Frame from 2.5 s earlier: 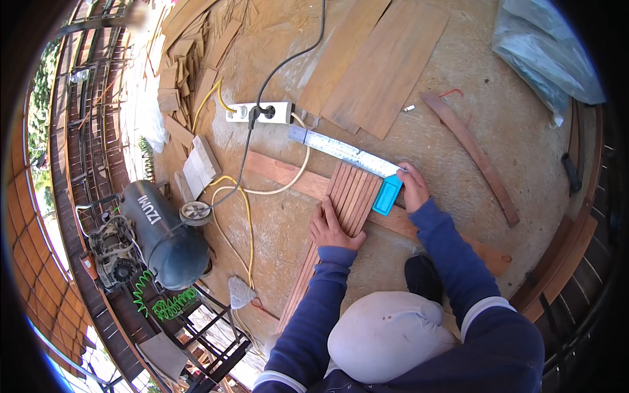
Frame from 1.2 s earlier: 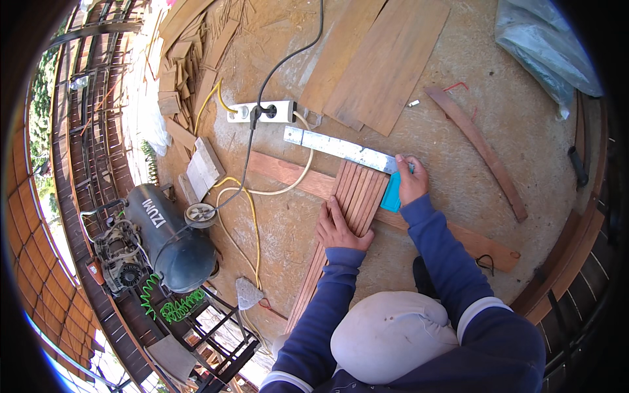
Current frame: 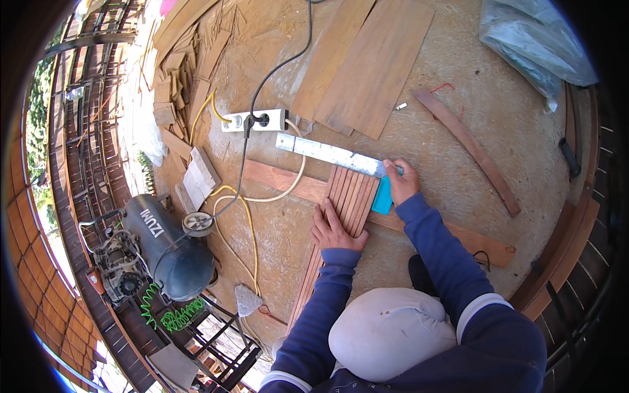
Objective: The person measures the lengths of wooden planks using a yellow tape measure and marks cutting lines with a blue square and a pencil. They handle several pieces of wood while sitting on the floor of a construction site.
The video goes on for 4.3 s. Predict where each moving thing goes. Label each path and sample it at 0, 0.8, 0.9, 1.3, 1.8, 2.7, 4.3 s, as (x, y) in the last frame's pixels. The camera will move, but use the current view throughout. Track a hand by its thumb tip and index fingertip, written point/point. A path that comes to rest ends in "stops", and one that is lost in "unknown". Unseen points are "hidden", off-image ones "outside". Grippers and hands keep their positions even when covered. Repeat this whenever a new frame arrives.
try square with blue handle: (344, 158) (345, 158) (344, 158) (341, 156) (339, 155) (342, 153) (419, 139)
left hand: (362, 230)/(326, 200) (361, 229)/(325, 199) (361, 229)/(324, 200) (362, 228)/(323, 202) (362, 227)/(322, 201) (364, 226)/(324, 199) (335, 295)/(303, 280)
right hand: (385, 162)/(388, 172) (384, 162)/(387, 172) (385, 162)/(387, 171) (389, 158)/(388, 165) (390, 159)/(390, 165) (391, 157)/(394, 161) (469, 268)/(484, 249)

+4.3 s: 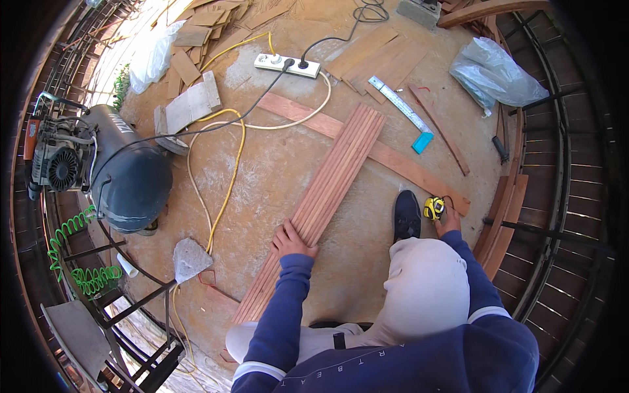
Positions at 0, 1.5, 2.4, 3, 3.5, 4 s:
yellow tape measure: (434, 208) (443, 310) hidden hidden hidden hidden
left hand: (314, 246)/(284, 220) (456, 343)/(433, 292) unknown
right hand: (435, 222)/(447, 202) (467, 283)/(452, 292) unknown

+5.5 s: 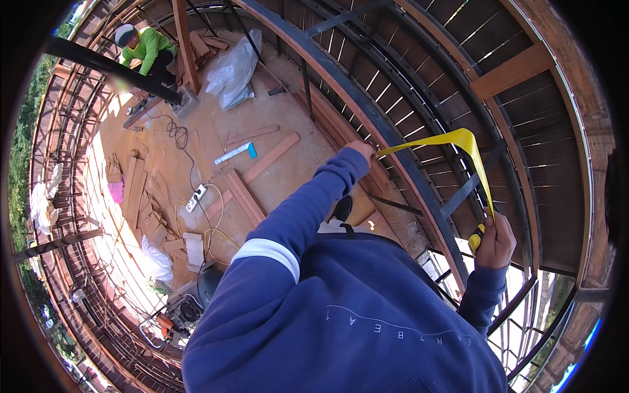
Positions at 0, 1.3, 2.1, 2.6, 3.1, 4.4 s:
yellow tape measure: (479, 239) (503, 228) stops
right hand: (492, 219)/(490, 210) (515, 201)/(507, 192) stops

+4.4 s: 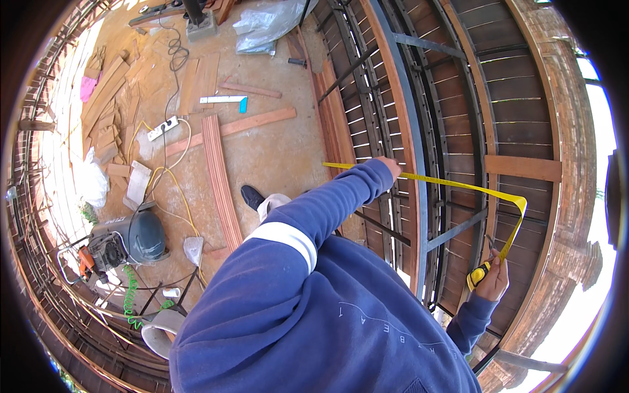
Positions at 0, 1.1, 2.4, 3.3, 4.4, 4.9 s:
yellow tape measure: (478, 277) (404, 233) (237, 246) (238, 225) (253, 281) (272, 331)
left hand: (390, 174)/(392, 172) (310, 166)/(310, 159) (207, 234)/(215, 226) (221, 210)/(229, 210) (244, 270)/(248, 271) (265, 321)/(268, 318)
right hand: (499, 258)/(493, 250) (400, 208)/(402, 206) (225, 241)/(227, 245) (230, 172)/(234, 174) (279, 155)/(280, 157) (204, 293)/(202, 287)

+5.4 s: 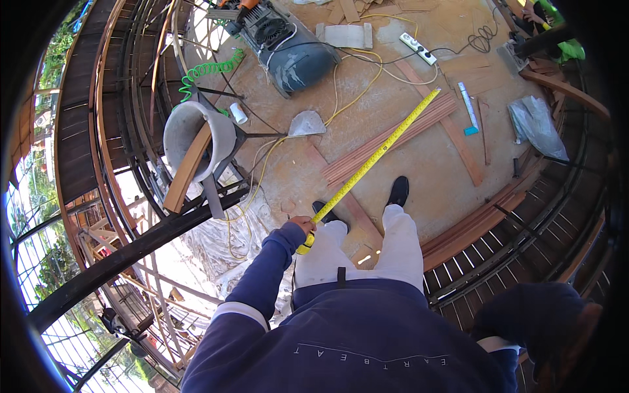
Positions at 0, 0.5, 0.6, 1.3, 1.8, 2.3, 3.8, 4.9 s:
yellow tape measure: (305, 242) (358, 197) (362, 189) (310, 204) (311, 204) (313, 207) stops
blue pencil: hidden (433, 156) (431, 150) (426, 138) (424, 138) (423, 140) (359, 164) (347, 179)
left hand: (314, 228)/(315, 229) (368, 186)/(367, 190) (372, 180)/(370, 184) (311, 200)/(311, 204) (313, 200)/(313, 205) (316, 203)/(316, 207) (324, 198)/(323, 203) (325, 198)/(323, 203)

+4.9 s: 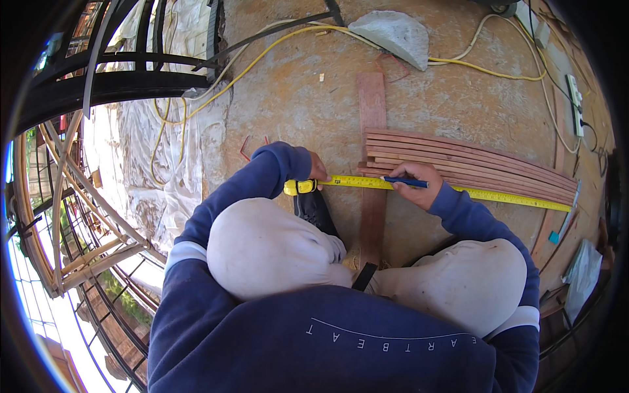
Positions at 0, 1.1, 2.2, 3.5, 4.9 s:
yellow tape measure: (300, 186) (301, 186) (301, 186) (298, 188) (436, 99)
blue pencil: (405, 181) (397, 181) (397, 180) (422, 164) (546, 249)
left hand: (329, 181)/(319, 187) (332, 181)/(320, 188) (331, 181)/(321, 188) (328, 182)/(319, 189) (446, 101)/(446, 92)
right hand: (398, 186)/(396, 179) (392, 186)/(388, 178) (392, 185)/(388, 178) (413, 171)/(409, 163) (550, 242)/(546, 245)

